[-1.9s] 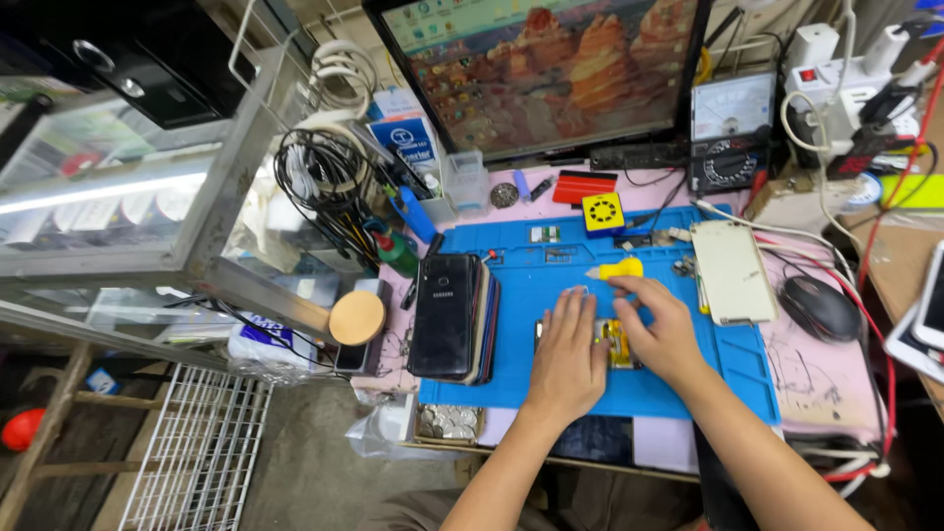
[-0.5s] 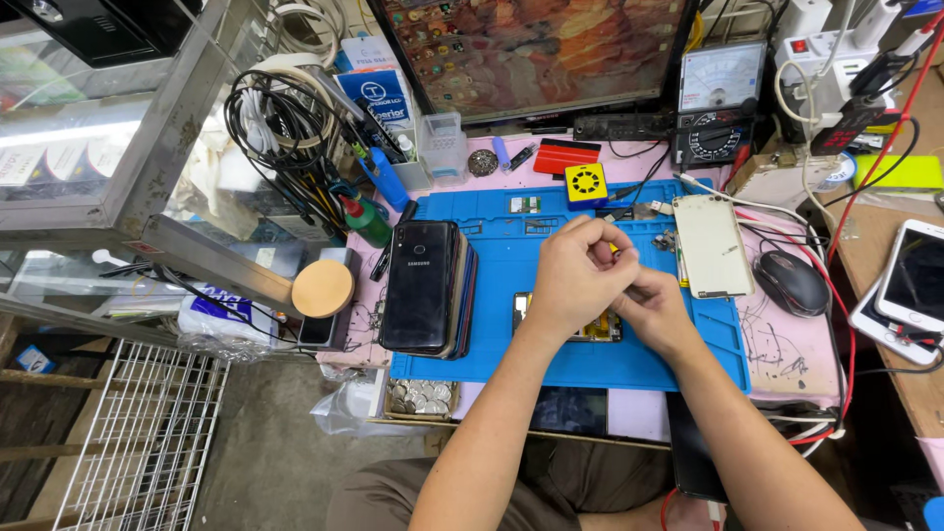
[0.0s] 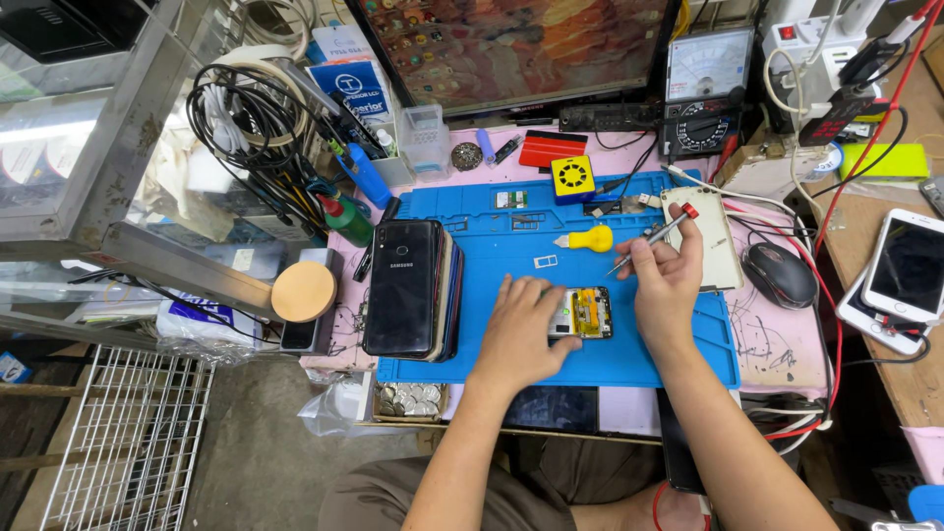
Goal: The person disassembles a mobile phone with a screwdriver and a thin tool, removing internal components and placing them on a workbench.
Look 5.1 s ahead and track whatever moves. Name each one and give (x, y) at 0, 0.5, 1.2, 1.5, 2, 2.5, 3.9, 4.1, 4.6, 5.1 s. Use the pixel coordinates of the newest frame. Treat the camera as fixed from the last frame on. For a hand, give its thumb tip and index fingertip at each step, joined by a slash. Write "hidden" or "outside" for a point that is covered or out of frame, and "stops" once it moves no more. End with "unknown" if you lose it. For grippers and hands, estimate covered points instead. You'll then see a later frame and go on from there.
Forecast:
precision screwdriver with red cap: (655, 237) (662, 277) (654, 298) (646, 300) (618, 318) (630, 313) (656, 317) (655, 318) (643, 330) (633, 333)
opened phone with exposed yellow flex cables: (559, 313) (569, 339) (575, 341) (574, 340) (573, 339) (571, 339) hidden (573, 340) stops
left hand: (581, 349)/(562, 289) (574, 379)/(566, 312) stops
right hand: (635, 243)/(668, 207) (647, 295)/(665, 249) (642, 316)/(668, 264) (635, 323)/(658, 271) (624, 336)/(624, 295) (625, 330)/(633, 292) (659, 323)/(672, 282) (656, 324)/(667, 283) (632, 344)/(630, 315) (630, 345)/(621, 324)

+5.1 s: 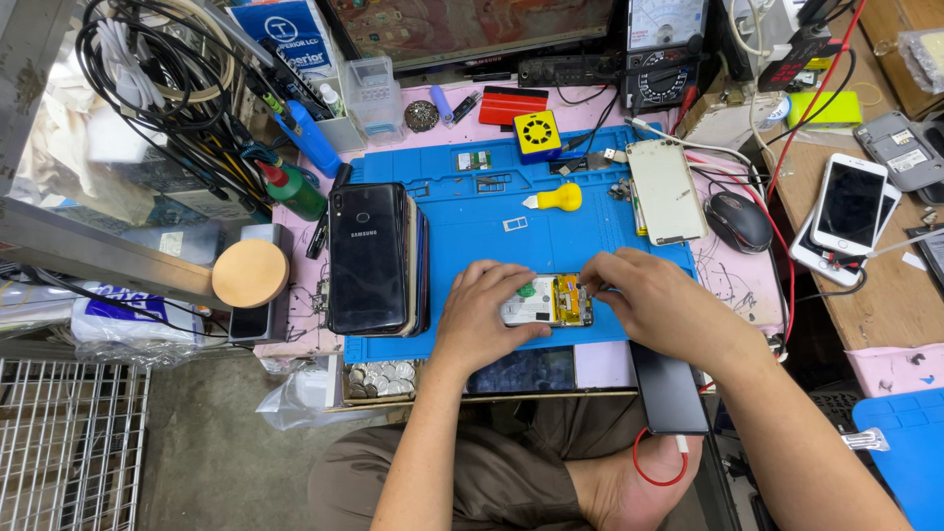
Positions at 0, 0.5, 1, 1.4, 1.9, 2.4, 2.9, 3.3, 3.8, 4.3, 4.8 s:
precision screwdriver with red cap: (602, 286) (607, 280) (616, 279) (618, 274) (614, 268) (615, 292) (613, 293) (603, 305) (607, 300) hidden hidden
left hand: (546, 340)/(534, 277) (546, 339)/(534, 277) (546, 339)/(535, 277) (548, 339)/(537, 277) (562, 304)/(563, 276) stops
right hand: (600, 298)/(589, 279) (607, 297)/(599, 272) (598, 290)/(600, 268) (606, 291)/(606, 263) (610, 287)/(610, 259) (604, 306)/(605, 275) (606, 309)/(606, 281) (604, 319)/(594, 298) (606, 316)/(597, 293) (587, 315)/(601, 299) (591, 314)/(577, 287)

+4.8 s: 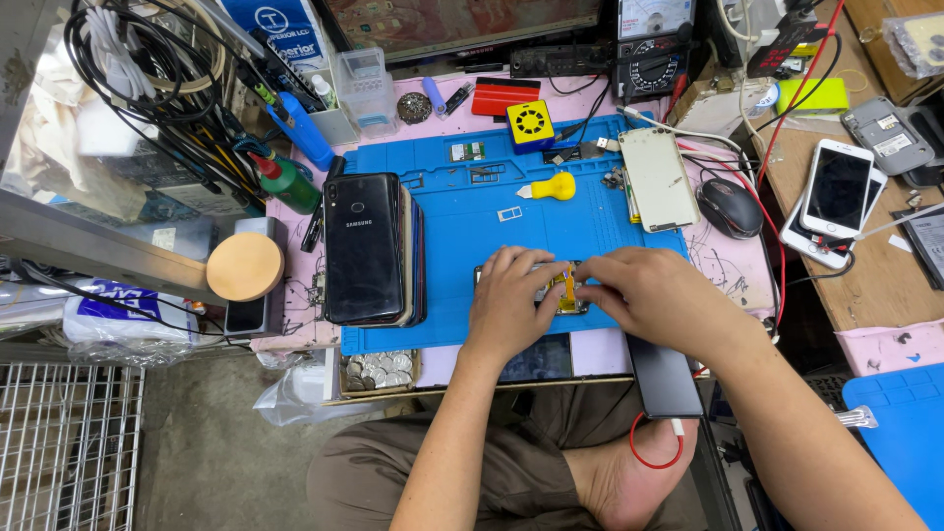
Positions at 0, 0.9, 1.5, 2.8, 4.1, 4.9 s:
precision screwdriver with red cap: hidden (600, 300) (614, 294) hidden (611, 299) (611, 252)
right hand: (584, 302)/(570, 275) (601, 309)/(586, 289) (614, 305)/(607, 281) (600, 320)/(589, 309) (601, 311)/(597, 288) (607, 260)/(611, 243)

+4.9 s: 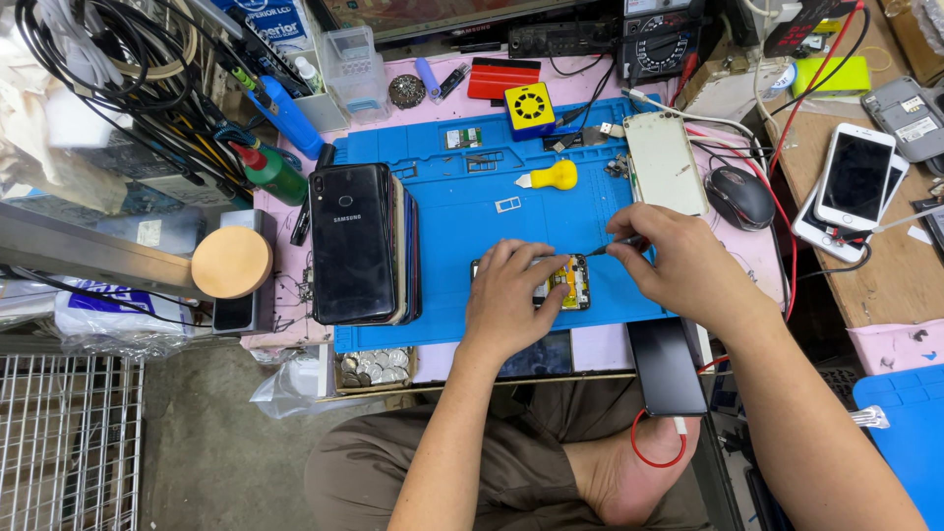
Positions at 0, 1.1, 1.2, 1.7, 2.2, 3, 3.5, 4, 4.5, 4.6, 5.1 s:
precision screwdriver with red cap: (617, 245) (613, 243) (608, 245) (605, 240) (603, 235) (596, 237) (591, 236) (588, 239) (586, 241) (589, 238) (599, 238)
right hand: (611, 254)/(616, 235) (610, 252)/(606, 230) (608, 257)/(597, 237) (597, 260)/(562, 244) (597, 245)/(592, 225) (591, 246)/(581, 225) (580, 248)/(587, 229) (576, 248)/(572, 224) (596, 245)/(572, 231) (588, 252)/(577, 232) (588, 248)/(583, 231)

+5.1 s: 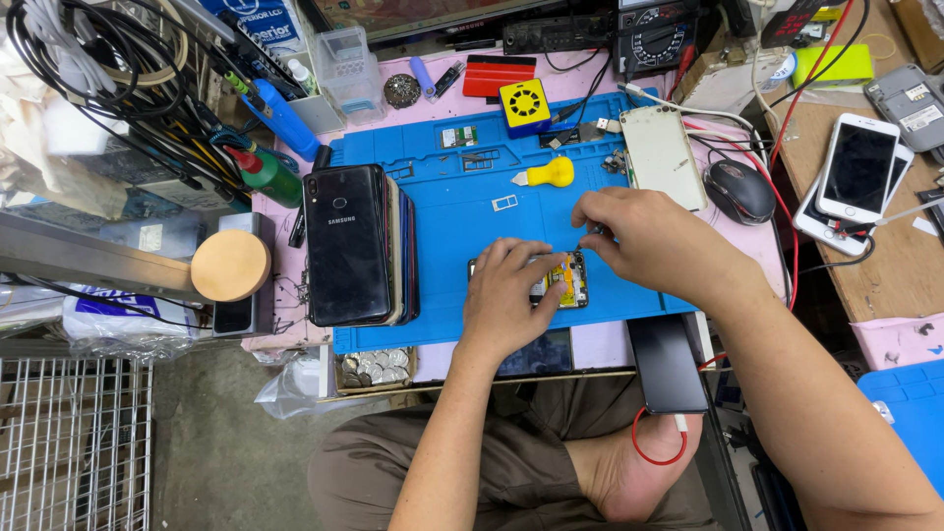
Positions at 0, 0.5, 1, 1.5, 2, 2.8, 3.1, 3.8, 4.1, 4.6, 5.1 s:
precision screwdriver with red cap: (597, 233) (603, 244) (608, 256) (611, 260) (614, 265) (614, 271) (617, 272) hidden hidden hidden (606, 268)
left hand: (561, 287)/(563, 257) (560, 287)/(563, 257) (561, 287)/(563, 257) (563, 287)/(561, 258) (561, 287)/(564, 257) (562, 286)/(564, 257) (562, 287)/(564, 258) (562, 288)/(563, 258) (562, 286)/(563, 257) (561, 284)/(562, 258) (520, 235)/(552, 259)
right hand: (587, 243)/(581, 226) (596, 256)/(589, 239) (596, 270)/(589, 251) (583, 276)/(578, 262) (609, 272)/(599, 248) (606, 283)/(593, 260) (608, 281)/(595, 260) (602, 293)/(566, 273) (595, 284)/(581, 261) (612, 292)/(574, 269) (599, 289)/(583, 259)

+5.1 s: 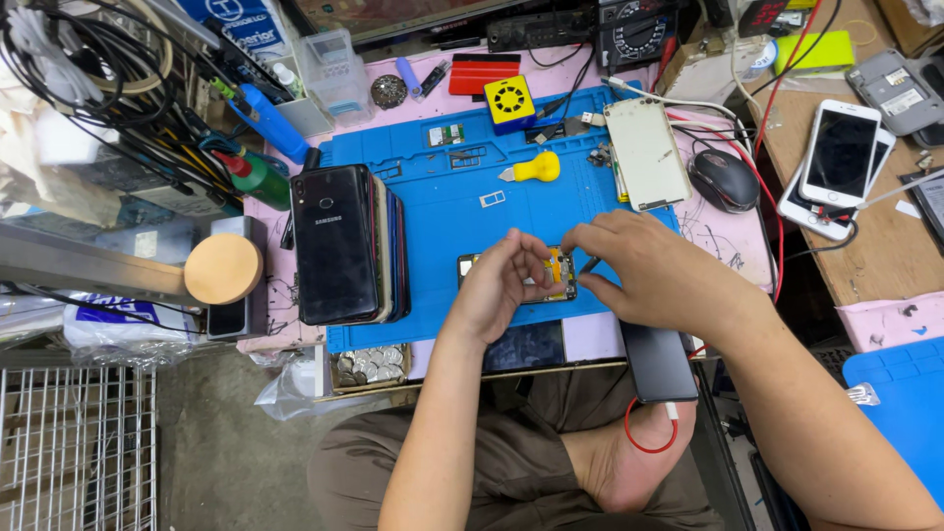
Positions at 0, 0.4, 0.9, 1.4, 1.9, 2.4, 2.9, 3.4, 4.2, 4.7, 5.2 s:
precision screwdriver with red cap: (593, 263) (592, 272) (594, 269) (602, 264) (606, 263) (607, 264) (621, 253) (628, 234) stops
left hand: (510, 232)/(542, 255) (490, 222)/(539, 233) (488, 224)/(543, 231) (487, 222)/(542, 232) (541, 264)/(545, 242) (575, 311)/(566, 245) (571, 307)/(559, 251) (570, 310)/(556, 251) (576, 305)/(588, 255) (568, 300)/(584, 297) (563, 303)/(591, 294)
right hand: (587, 283)/(571, 254) (605, 279)/(567, 259) (603, 277)/(569, 253) (603, 272)/(586, 250) (602, 271)/(592, 248) (604, 273)/(594, 251) (623, 259)/(618, 238) (633, 229)/(642, 207) stops

